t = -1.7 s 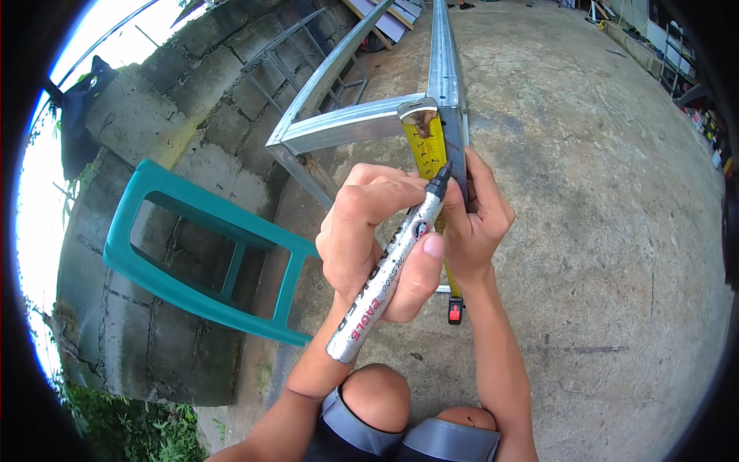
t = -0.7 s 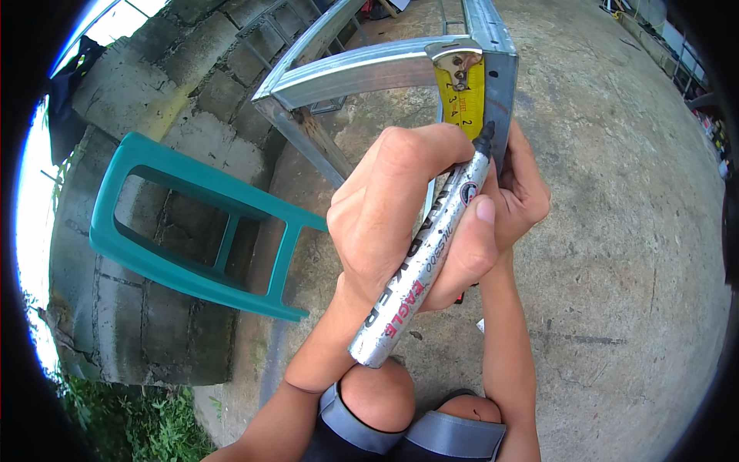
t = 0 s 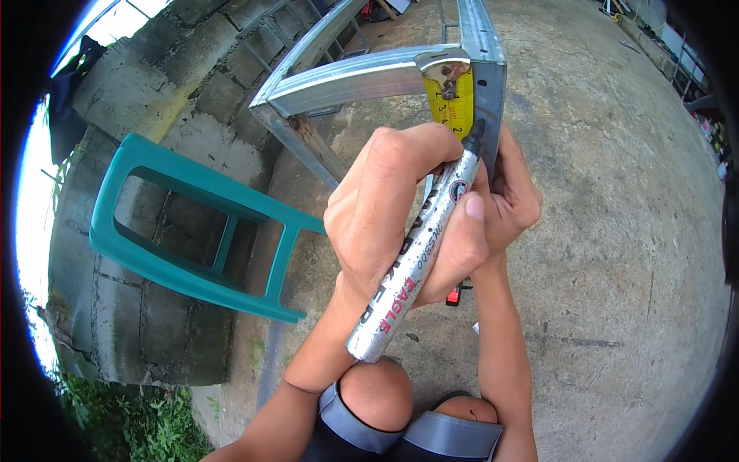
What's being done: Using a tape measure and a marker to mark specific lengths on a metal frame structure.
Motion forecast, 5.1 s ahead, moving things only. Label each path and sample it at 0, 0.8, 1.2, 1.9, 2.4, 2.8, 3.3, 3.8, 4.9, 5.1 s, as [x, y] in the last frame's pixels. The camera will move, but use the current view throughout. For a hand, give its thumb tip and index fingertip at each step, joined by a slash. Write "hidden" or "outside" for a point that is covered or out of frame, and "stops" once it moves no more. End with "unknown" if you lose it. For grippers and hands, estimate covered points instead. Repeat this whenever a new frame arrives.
silver marker pen: [417, 244] [416, 243] [414, 241] [412, 216] [455, 235] [476, 228] [456, 232] [471, 232] [426, 247] [413, 250]
tape measure with yellow blade and red-black case: [454, 113] [453, 115] [451, 111] [465, 195] [499, 185] [513, 177] [496, 191] [502, 188] [506, 186] [495, 199]
left hand: [477, 208]/[428, 141] [471, 205]/[422, 141] [471, 208]/[420, 140] [462, 170]/[445, 178] [497, 198]/[479, 203] [505, 191]/[494, 193] [490, 207]/[467, 196] [499, 205]/[485, 200] [467, 229]/[457, 198] [432, 229]/[432, 190]

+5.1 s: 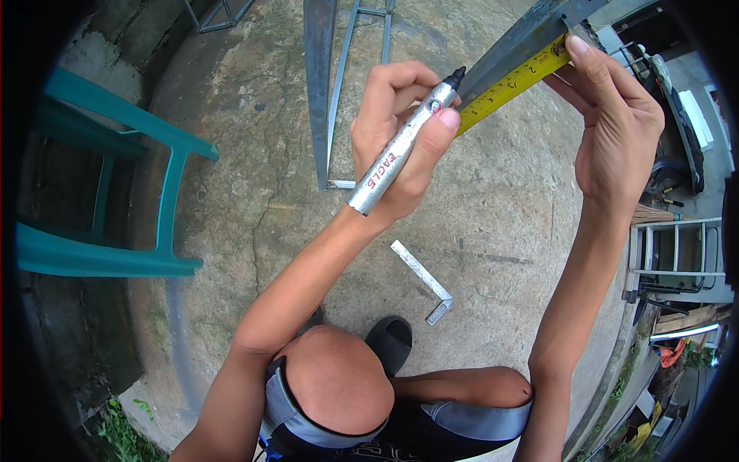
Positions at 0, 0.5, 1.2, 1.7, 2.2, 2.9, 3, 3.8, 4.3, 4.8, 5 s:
silver marker pen: [405, 141] [411, 157] [438, 160] [436, 158] [426, 141] [436, 151] [432, 149] [437, 146] [354, 213] [368, 221] [359, 250]
tape measure with yellow blade and red-black case: [491, 100] [492, 97] [519, 91] [519, 91] [515, 91] [511, 93] [511, 94] [519, 92] [453, 146] [458, 147] [446, 171]
left hand: [451, 113]/[431, 76] [453, 132]/[441, 102] [476, 129]/[460, 95] [477, 127]/[461, 103] [475, 114]/[458, 101] [481, 119]/[458, 103] [480, 120]/[459, 104] [473, 123]/[457, 109] [382, 217]/[363, 196] [376, 228]/[373, 208] [368, 263]/[364, 240]
right hand: [582, 53]/[568, 39] [588, 48]/[575, 33] [618, 61]/[601, 36] [614, 57]/[596, 35] [610, 55]/[585, 33] [610, 42]/[582, 34] [611, 44]/[582, 34] [615, 58]/[592, 31] [622, 78]/[601, 52] [590, 92]/[571, 71] [561, 106]/[545, 86]

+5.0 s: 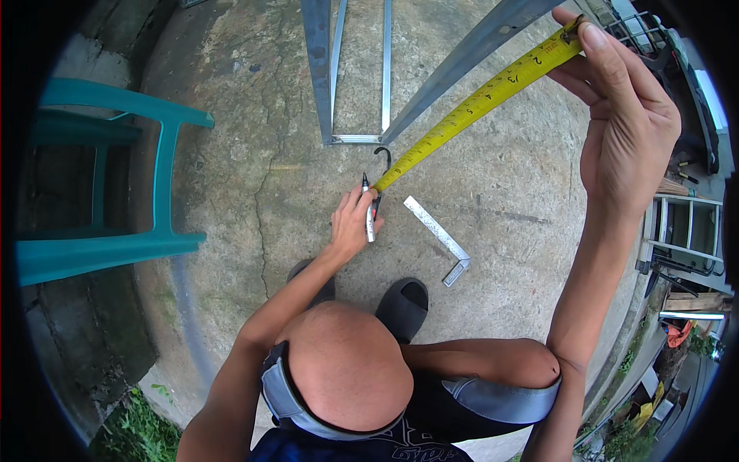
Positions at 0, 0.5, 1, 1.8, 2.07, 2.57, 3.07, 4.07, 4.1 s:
silver marker pen: [368, 209] [351, 222] [391, 157] [385, 166] [381, 165] [365, 157] [370, 155] [366, 148] [367, 147]
tape measure with yellow blade and red-black case: [462, 118] [438, 140] [461, 126] [454, 127] [448, 126] [431, 122] [427, 133] [412, 130] [412, 129]
left hand: [378, 222]/[373, 197] [378, 223]/[361, 205] [446, 140]/[430, 121] [436, 142]/[440, 141] [431, 144]/[434, 141] [424, 134]/[428, 133] [425, 131]/[425, 132] [411, 129]/[411, 130] [411, 129]/[410, 130]
right hand: [600, 46]/[579, 22] [535, 53]/[520, 47] [538, 57]/[520, 51] [518, 73]/[508, 60] [505, 83]/[495, 71] [484, 104]/[481, 90] [480, 150]/[480, 124] [452, 123]/[468, 84] [450, 119]/[466, 81]

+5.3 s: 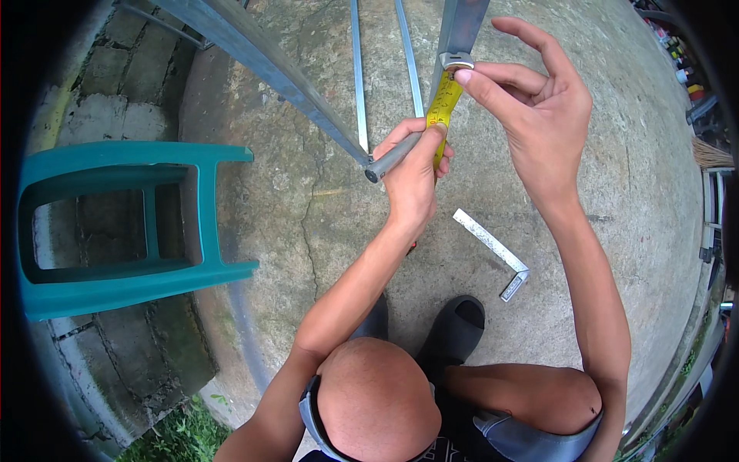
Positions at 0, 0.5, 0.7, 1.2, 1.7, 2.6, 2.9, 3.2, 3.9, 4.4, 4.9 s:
silver marker pen: [395, 155] [392, 139] [389, 138] [378, 146] [370, 172] [338, 156] [327, 160] [329, 160] [366, 173] [390, 167] [392, 141]
tape measure with yellow blade and red-black case: [439, 115] [447, 96] [446, 94] [441, 91] [448, 112] [377, 138] [367, 141] [369, 141] [411, 112] [438, 120] [441, 97]
left hand: [440, 125]/[441, 129] [448, 104]/[449, 109] [447, 101]/[448, 104] [441, 102]/[440, 105] [430, 124]/[427, 120] [364, 120]/[371, 123] [352, 123]/[359, 125] [353, 122]/[360, 125] [409, 129]/[404, 128] [427, 134]/[420, 132] [431, 105]/[421, 105]
right hand: [465, 74]/[488, 28] [489, 36]/outside [492, 27]/outside outside outside [427, 104]/[429, 90] [424, 90]/[428, 89] [438, 85]/[433, 84] [485, 59]/[489, 29] [457, 61]/[455, 36] [475, 52]/[473, 26]

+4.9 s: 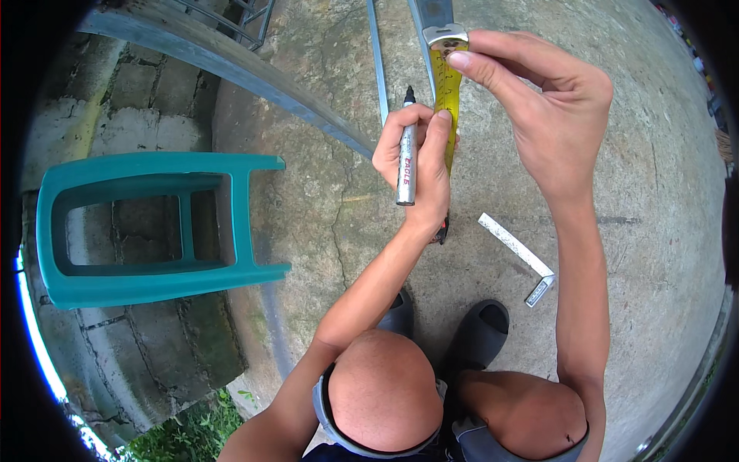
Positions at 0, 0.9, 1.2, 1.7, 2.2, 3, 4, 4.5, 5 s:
silver marker pen: [408, 150] [398, 141] [396, 133] [396, 132] [393, 132] [395, 123] [392, 124] stops
tape measure with yellow blade and red-black case: [447, 106] [445, 92] [443, 87] [443, 91] [449, 98] [450, 100] [444, 122] stops
left hand: [442, 114]/[434, 114] [438, 103]/[427, 100] [435, 96]/[424, 94] [435, 95]/[427, 94] [438, 96]/[430, 96] [437, 88]/[431, 89] [436, 87]/[425, 84] [439, 88]/[423, 84] [433, 86]/[423, 85]
right hand: [468, 61]/[463, 36] [458, 35]/[457, 15] [460, 43]/[461, 15] [645, 110]/[511, 30] [500, 38]/[510, 75] [448, 41]/[462, 29] [540, 66]/[536, 50] [477, 76]/[473, 53] [434, 81]/[433, 55]

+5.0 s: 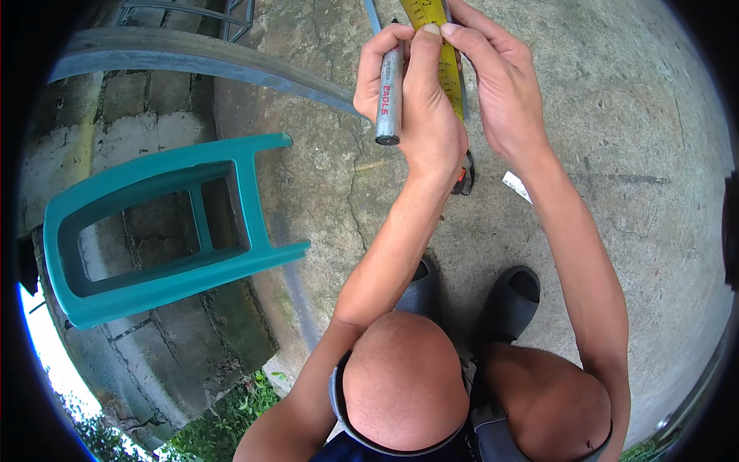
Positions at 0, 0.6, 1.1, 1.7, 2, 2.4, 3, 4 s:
silver marker pen: [389, 85] [357, 102] [415, 114] [404, 125] [431, 119] [424, 113] [430, 109] [444, 116]
tape measure with yellow blade and red-black case: [450, 76] [412, 89] [444, 158] [467, 170] stops
left hand: [429, 32]/[417, 31] [386, 51]/[378, 54] [431, 99]/[424, 94] [420, 84]/[397, 67] [464, 75]/[427, 49] [452, 63]/[423, 48] [449, 57]/[427, 45] [461, 65]/[439, 65]
right hand: [429, 24]/outside [440, 25]/outside [460, 28]/[451, 1] [455, 28]/outside [450, 28]/[444, 1] [457, 33]/[446, 5] [457, 39]/[447, 11] [482, 42]/[467, 13]

